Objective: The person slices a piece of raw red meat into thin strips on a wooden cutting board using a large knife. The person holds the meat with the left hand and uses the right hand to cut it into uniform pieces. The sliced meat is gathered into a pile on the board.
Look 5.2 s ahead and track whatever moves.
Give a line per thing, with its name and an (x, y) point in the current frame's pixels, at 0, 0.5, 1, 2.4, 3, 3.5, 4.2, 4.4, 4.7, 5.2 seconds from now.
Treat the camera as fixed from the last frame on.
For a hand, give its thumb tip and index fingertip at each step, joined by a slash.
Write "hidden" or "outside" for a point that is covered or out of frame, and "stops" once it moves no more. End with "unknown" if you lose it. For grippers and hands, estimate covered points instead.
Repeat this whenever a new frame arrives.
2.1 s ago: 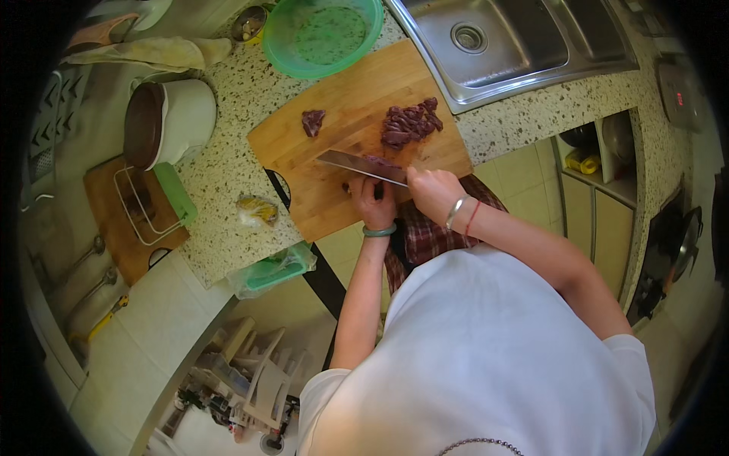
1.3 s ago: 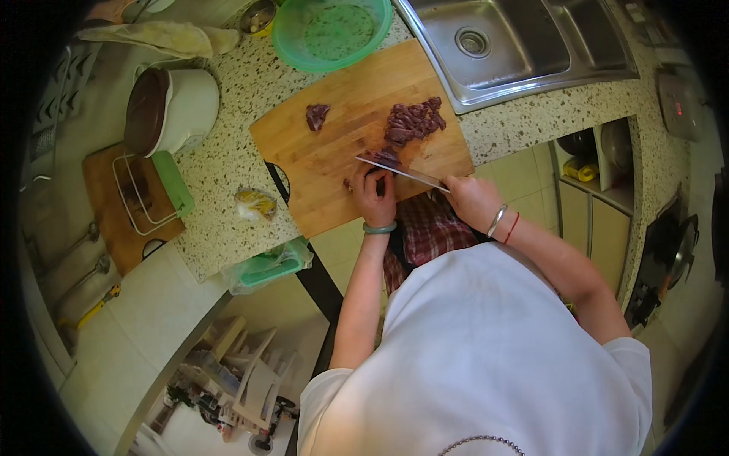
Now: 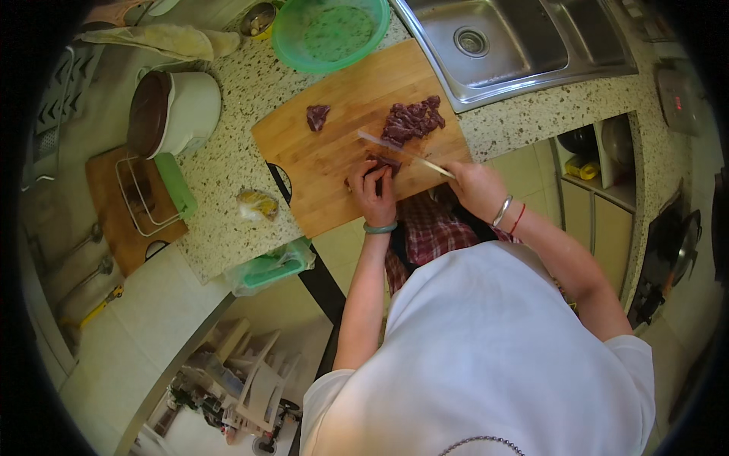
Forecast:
large steel kitchen knife: (410, 155) (407, 177) (403, 177) (403, 174) (365, 161) (420, 134) (405, 180) (402, 179) (400, 178) (390, 173)
right hand: (450, 178)/(454, 175) (454, 199)/(455, 195) (448, 201)/(450, 197) (449, 193)/(453, 190) (408, 176)/(409, 172) (447, 166)/(454, 166) (453, 199)/(450, 190) (452, 201)/(453, 198) (448, 200)/(450, 196) (438, 196)/(440, 194)

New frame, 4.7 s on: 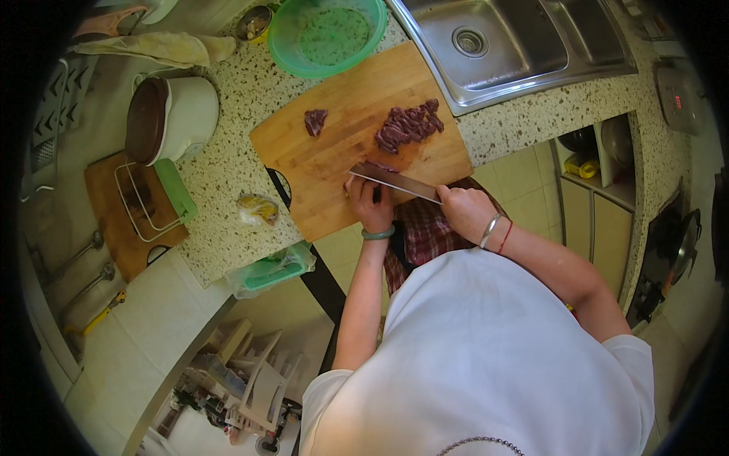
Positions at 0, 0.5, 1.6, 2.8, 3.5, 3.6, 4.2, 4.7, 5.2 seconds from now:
large steel kitchen knife: (398, 182) (387, 178) (401, 180) (401, 173) (396, 184) (393, 183) (361, 172) (388, 153) (392, 181)
right hand: (446, 204)/(448, 199) (436, 200)/(438, 198) (445, 201)/(448, 196) (445, 190)/(446, 186) (442, 208)/(444, 205) (439, 207)/(440, 204) (404, 190)/(405, 184) (427, 177)/(432, 173) (439, 197)/(442, 196)

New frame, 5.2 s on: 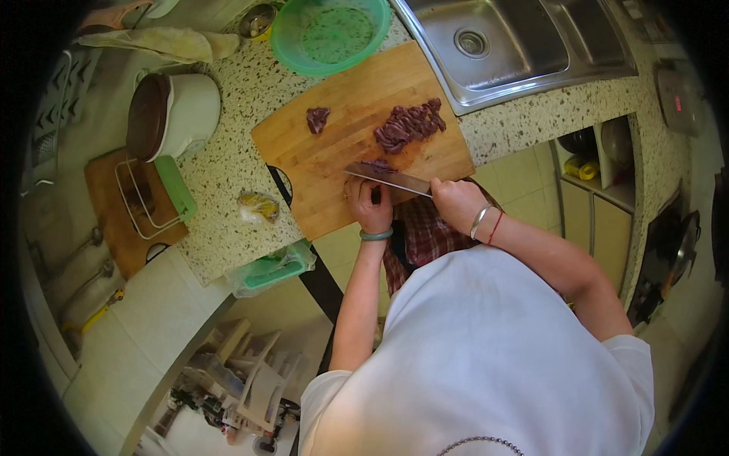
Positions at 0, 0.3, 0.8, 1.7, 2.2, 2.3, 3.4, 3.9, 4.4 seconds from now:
large steel kitchen knife: (394, 179) (356, 169) (409, 125) (418, 165) (414, 158) (413, 159) (394, 174) (366, 158) (360, 153)
large chunk of raw red meat: (377, 188) (377, 188) (381, 176) (381, 170) (382, 173) (382, 173) stops
left hand: (381, 183)/(377, 183) (385, 182)/(381, 181) (381, 187)/(380, 171) (388, 179)/(392, 165) (392, 180)/(391, 172) (390, 173)/(387, 168) stops
right hand: (441, 196)/(443, 194) (401, 181)/(403, 176) (436, 158)/(442, 157) (449, 187)/(458, 188) (446, 180)/(453, 181) (445, 182)/(451, 181) (438, 199)/(440, 195) (413, 181)/(412, 177) (404, 176)/(405, 172)

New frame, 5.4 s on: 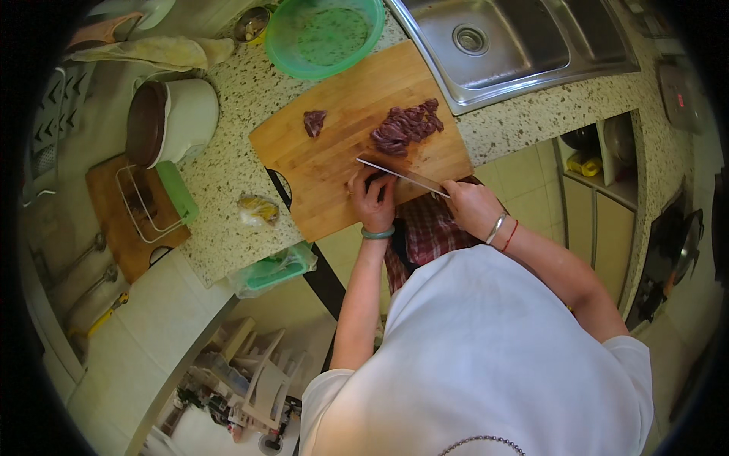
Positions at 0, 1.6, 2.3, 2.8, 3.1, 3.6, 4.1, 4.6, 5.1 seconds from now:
large steel kitchen knife: (406, 177) (392, 131) (375, 167) (412, 142) (407, 156) (402, 181) (396, 181) (385, 177) (356, 163)
right hand: (450, 198)/(450, 193) (419, 162)/(423, 162) (418, 189)/(419, 186) (441, 167)/(453, 170) (439, 178)/(446, 179) (446, 202)/(450, 200) (438, 209)/(441, 206) (426, 205)/(430, 202) (402, 190)/(403, 184)

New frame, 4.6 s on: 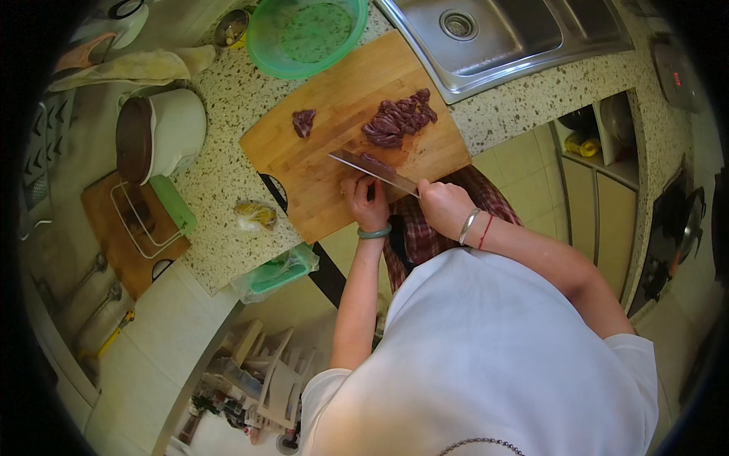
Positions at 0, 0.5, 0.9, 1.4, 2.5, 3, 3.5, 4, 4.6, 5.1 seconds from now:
large steel kitchen knife: (382, 172) (351, 160) (368, 168) (385, 135) (410, 141) (414, 152) (413, 152) (409, 152) (408, 152) (394, 167)
large chunk of raw red meat: (371, 179) (369, 179) (369, 177) (371, 167) (375, 174) (373, 168) (364, 155) (369, 161) stops
left hand: (377, 178)/(374, 180) (377, 178)/(373, 180) (378, 177)/(374, 179) (379, 174)/(375, 175) (384, 176)/(378, 171) (375, 180)/(374, 162) (353, 160)/(354, 146) (363, 164)/(354, 157) (369, 156)/(360, 153) (368, 163)/(363, 164)
right hand: (425, 198)/(428, 195) (399, 185)/(400, 178) (414, 190)/(414, 185) (420, 162)/(426, 159) (442, 169)/(448, 168) (445, 177)/(453, 178) (444, 176)/(451, 177) (440, 178)/(447, 179) (442, 176)/(446, 174) (443, 188)/(442, 182)

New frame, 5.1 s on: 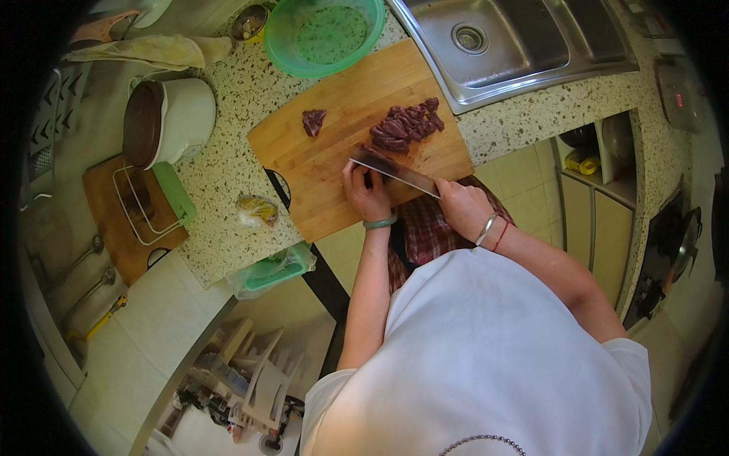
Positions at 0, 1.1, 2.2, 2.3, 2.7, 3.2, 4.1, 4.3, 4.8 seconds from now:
large steel kitchen knife: (399, 172) (360, 152) (413, 148) (401, 162) (396, 173) (386, 169) (396, 123) (388, 153) (383, 154)
right hand: (444, 196)/(444, 190) (406, 176)/(407, 171) (441, 170)/(441, 164) (444, 182)/(444, 179) (441, 198)/(441, 193) (430, 196)/(431, 192) (424, 156)/(426, 156) (434, 172)/(433, 165) (424, 171)/(421, 158)

